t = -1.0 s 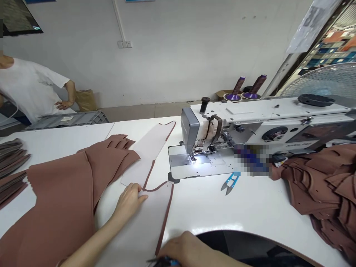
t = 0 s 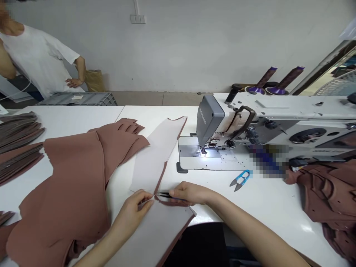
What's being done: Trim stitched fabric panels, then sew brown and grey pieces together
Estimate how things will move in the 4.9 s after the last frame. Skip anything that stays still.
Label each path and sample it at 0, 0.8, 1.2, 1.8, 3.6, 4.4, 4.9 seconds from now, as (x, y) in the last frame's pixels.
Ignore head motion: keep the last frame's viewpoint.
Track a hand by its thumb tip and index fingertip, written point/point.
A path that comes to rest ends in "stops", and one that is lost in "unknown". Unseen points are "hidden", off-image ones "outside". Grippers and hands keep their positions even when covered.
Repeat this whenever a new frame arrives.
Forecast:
grey-backed brown stitched panel: (150, 236) (151, 237) (152, 237) (155, 240) (27, 166) (47, 60) (47, 200)
grey-backed brown stitched panel: (157, 154) (157, 154) (157, 154) (157, 154) (164, 139) outside (75, 150)
blue thread snips with black blades: (168, 195) (164, 201) (163, 200) (164, 203) (202, 170) stops
left hand: (153, 200)/(153, 203) (154, 201)/(154, 207) (154, 200)/(155, 204) (155, 202)/(161, 200) outside outside (31, 218)/(27, 222)
right hand: (168, 191)/(177, 204) (166, 200)/(181, 207) (166, 200)/(181, 206) (167, 205)/(183, 211) (155, 123)/(158, 123) outside (94, 170)/(83, 175)

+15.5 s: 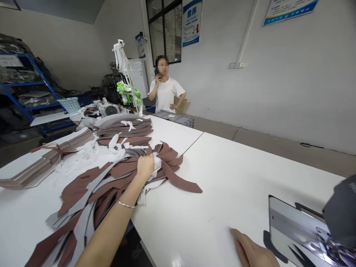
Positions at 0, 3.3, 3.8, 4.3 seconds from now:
tied bundle of brown and grey fabric pieces: (117, 185) (280, 176) stops
right hand: (239, 243)/(232, 231) outside/(324, 257) outside outside

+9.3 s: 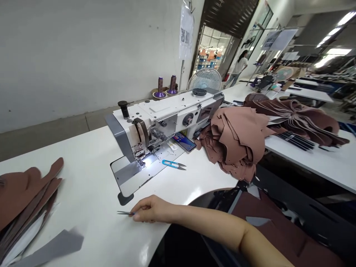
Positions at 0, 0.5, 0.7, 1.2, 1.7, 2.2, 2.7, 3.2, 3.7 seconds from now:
blue thread snips with black blades: (129, 214) (143, 203) (143, 197) (162, 183) (162, 183) (162, 183) (162, 183) hidden hidden
blue thread snips with grey blades: (174, 165) (174, 165) (174, 165) (168, 164) (141, 213) (122, 206) (78, 218) outside outside
right hand: (133, 221)/(131, 217) (140, 210)/(138, 204) (141, 202)/(140, 196) (168, 169)/(167, 167) (145, 209)/(136, 215) (128, 203)/(128, 206) (81, 217)/(78, 219) outside/(8, 236) outside/(6, 238)

